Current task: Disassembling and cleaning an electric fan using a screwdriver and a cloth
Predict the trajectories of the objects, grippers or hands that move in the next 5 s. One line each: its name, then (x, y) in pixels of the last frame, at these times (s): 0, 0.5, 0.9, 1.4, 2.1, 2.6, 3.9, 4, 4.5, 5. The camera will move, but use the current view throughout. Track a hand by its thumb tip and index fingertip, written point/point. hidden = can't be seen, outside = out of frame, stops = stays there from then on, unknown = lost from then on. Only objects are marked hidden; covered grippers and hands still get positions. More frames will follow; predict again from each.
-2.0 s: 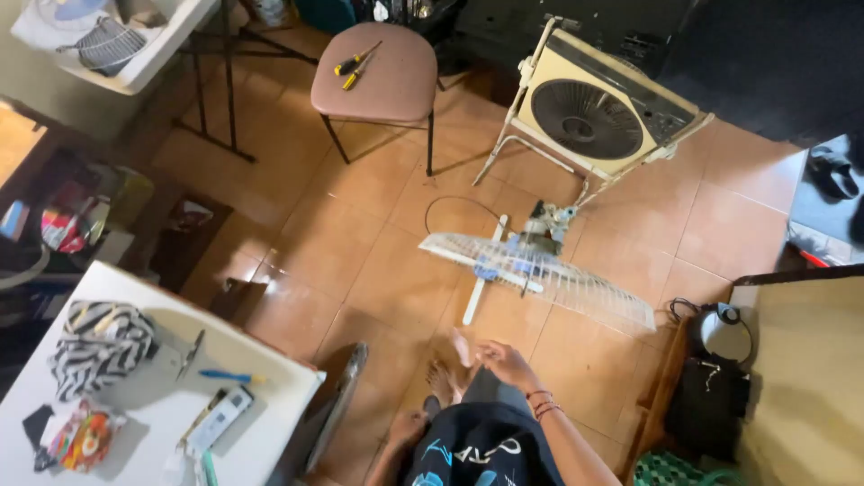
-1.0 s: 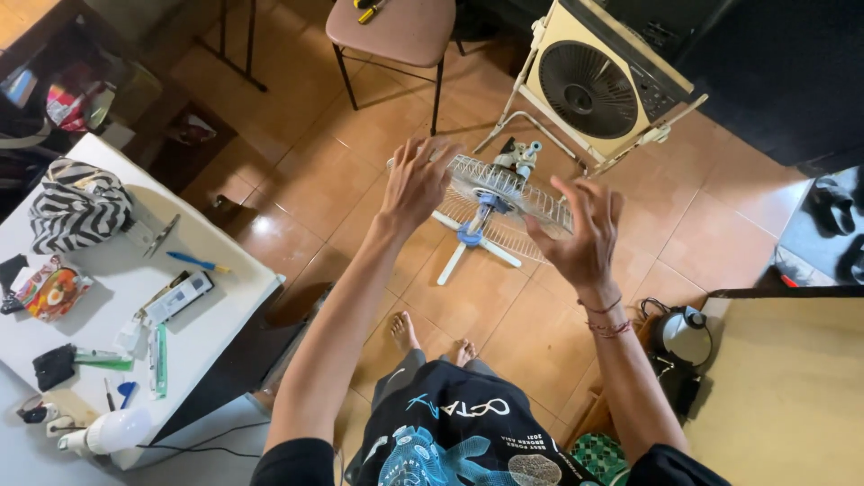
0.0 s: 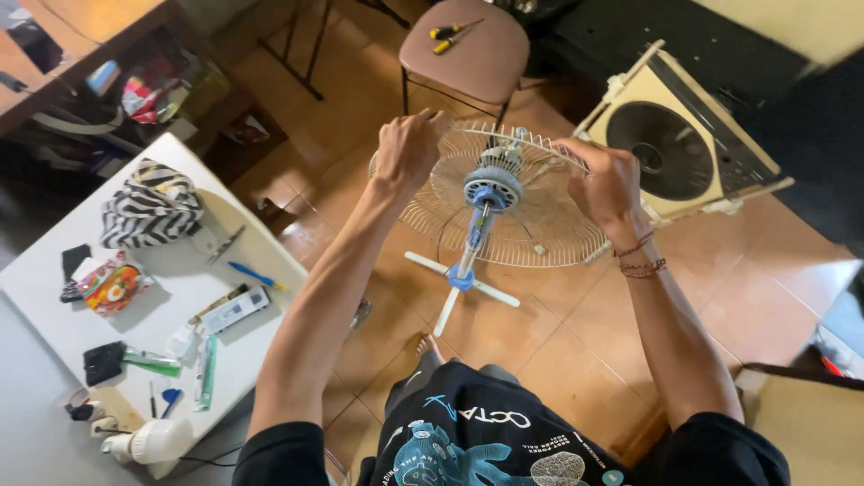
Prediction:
white and blue pedestal fan: (490, 192) (367, 93) outside outside outside outside outside outside outside (339, 21)
left hand: (423, 135)/(437, 134) (290, 31)/(296, 39) outside outside outside outside (271, 12)/outside outside (348, 64)/(340, 41) (349, 57)/(362, 66)
right hand: (573, 161)/(553, 146) (409, 18)/(412, 17) outside outside outside outside outside outside outside outside

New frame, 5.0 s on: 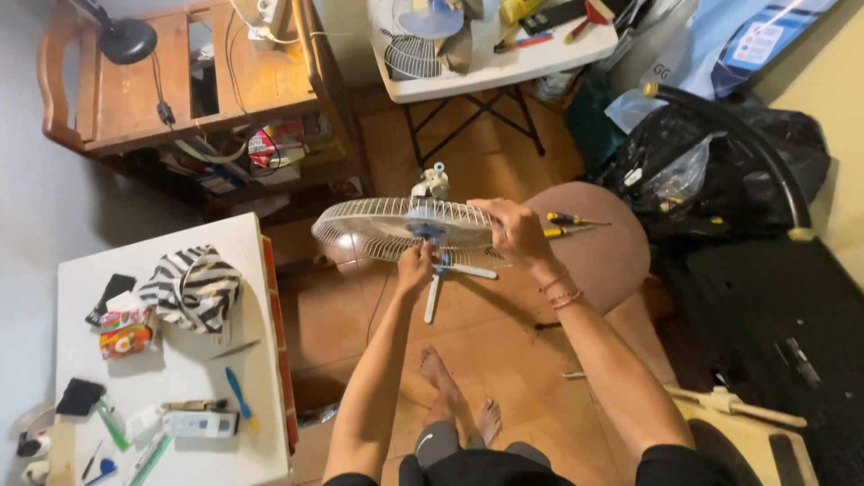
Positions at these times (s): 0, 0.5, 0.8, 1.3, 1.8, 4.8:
white and blue pedestal fan: (425, 227) (393, 196) (383, 176) (397, 175) (405, 184) (398, 170)
gray-brown cleaning cloth: (459, 40) (459, 40) (459, 40) (459, 40) (459, 40) outside
left hand: (426, 242)/(436, 250) (390, 206)/(404, 210) (382, 185)/(394, 188) (402, 180)/(411, 189) (414, 188)/(422, 198) unknown
right hand: (485, 213)/(468, 205) (446, 152)/(414, 140) (435, 127)/(404, 113) (453, 116)/(423, 101) (469, 119)/(434, 105) outside

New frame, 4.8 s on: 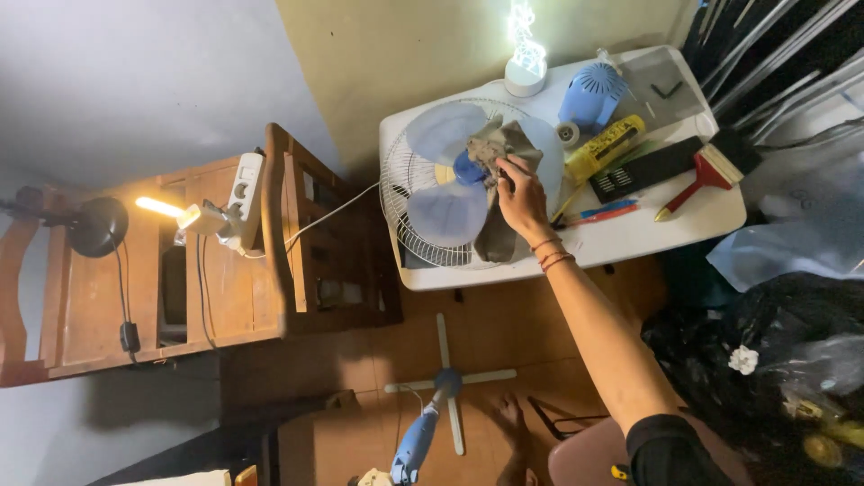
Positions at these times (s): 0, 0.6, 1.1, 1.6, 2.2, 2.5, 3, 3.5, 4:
white and blue pedestal fan: (409, 459) (409, 459) outside outside stops
gray-brown cleaning cloth: (499, 169) (510, 159) (522, 213) outside outside outside outside outside outside
right hand: (502, 179)/(497, 161) (519, 142)/(515, 129) (547, 154)/(538, 146) (529, 440)/(513, 449) outside outside outside outside outside

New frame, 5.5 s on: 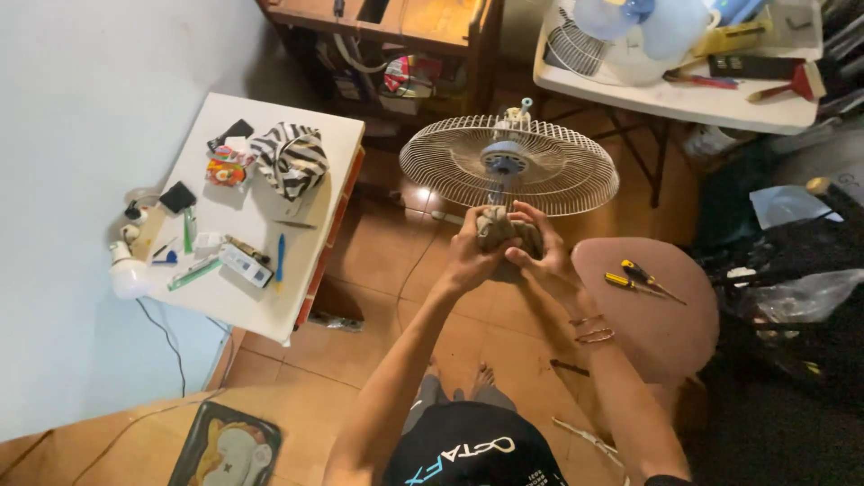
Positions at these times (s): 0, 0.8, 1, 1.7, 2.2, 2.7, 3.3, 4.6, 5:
white and blue pedestal fan: (505, 163) (500, 148) (496, 149) (212, 193) stops
gray-brown cleaning cloth: (505, 232) (528, 162) (517, 163) (470, 230) (321, 309) (236, 305) (240, 310) stops
left hand: (517, 242)/(496, 209) (476, 142)/(491, 123) (470, 140)/(483, 122) (472, 242)/(448, 196) (330, 328)/(315, 310) (237, 321)/(217, 295) (201, 327)/(166, 297) (188, 328)/(181, 302) (114, 301)/(108, 292)
right hand: (500, 251)/(513, 200) (519, 151)/(532, 141) (512, 154)/(525, 145) (474, 214)/(484, 204) (303, 312)/(310, 288) (251, 305)/(241, 293) (171, 292)/(172, 283) (106, 260)/(99, 242) (137, 274)/(132, 251)

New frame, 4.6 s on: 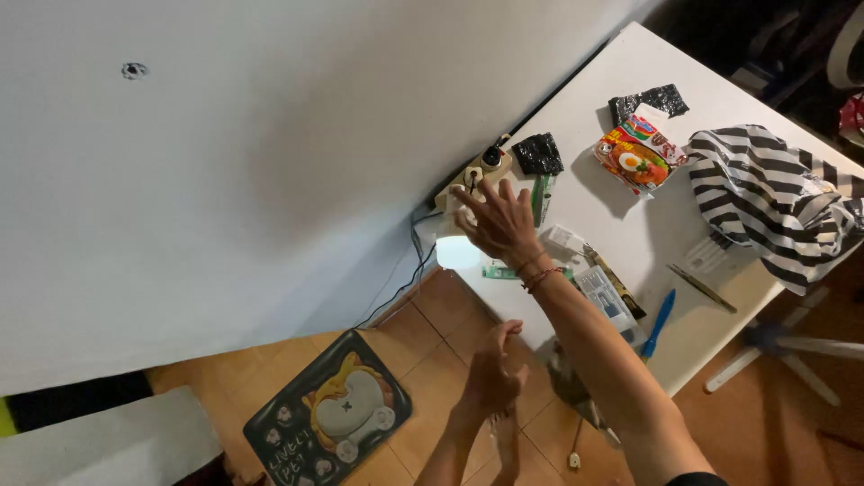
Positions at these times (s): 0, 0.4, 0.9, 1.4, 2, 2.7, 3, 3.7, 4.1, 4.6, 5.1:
gray-brown cleaning cloth: (572, 385) (572, 385) (572, 385) (572, 385) (572, 385) (572, 385) (572, 385) (577, 368) outside outside outside
white light bulb on a power strip: (458, 236) (458, 236) (453, 231) (469, 235) (496, 246) (515, 240) (513, 245) (502, 243) stops
left hand: (521, 369)/(520, 323) (431, 269)/(427, 252) (469, 199)/(432, 191) (478, 191)/(451, 217) (487, 209)/(460, 219) (490, 230)/(467, 223) (511, 331)/(502, 309) (568, 369)/(555, 356) outside outside outside
right hand: (454, 216)/(455, 187) (482, 255)/(488, 220) (459, 407)/(455, 401) (468, 369)/(460, 344) (490, 275)/(513, 245) (518, 272)/(539, 235) (517, 280)/(544, 243) (584, 384)/(594, 341) outside outside outside

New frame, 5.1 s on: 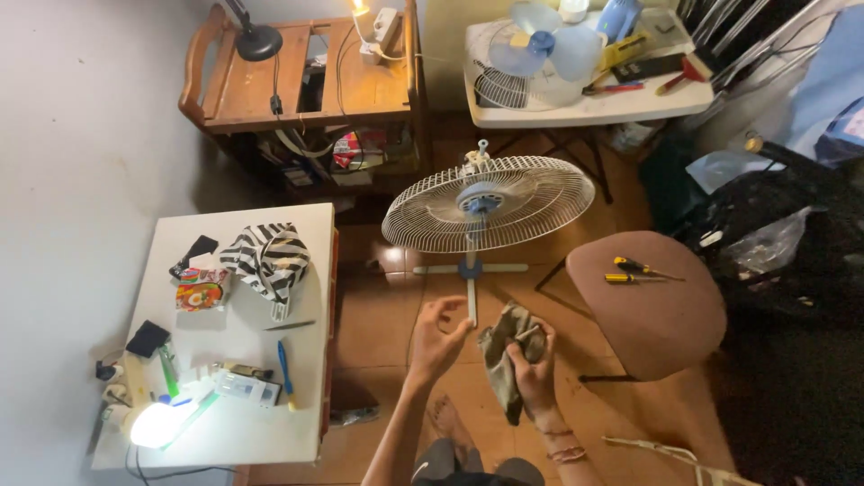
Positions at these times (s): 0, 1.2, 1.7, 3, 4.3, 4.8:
white and blue pedestal fan: (481, 203) (492, 198) (483, 198) (486, 181) (483, 175) (480, 192)
gray-brown cleaning cloth: (512, 354) (483, 235) (477, 243) (489, 244) (508, 239) (502, 238)
left hand: (471, 320)/(466, 302) (436, 232)/(435, 226) (431, 233)/(430, 226) (477, 231)/(477, 233) (476, 238)/(474, 236) (499, 246)/(496, 218)
right hand: (512, 342)/(529, 322) (485, 227)/(487, 222) (479, 239)/(480, 231) (490, 237)/(489, 229) (505, 235)/(508, 221) (501, 235)/(507, 214)

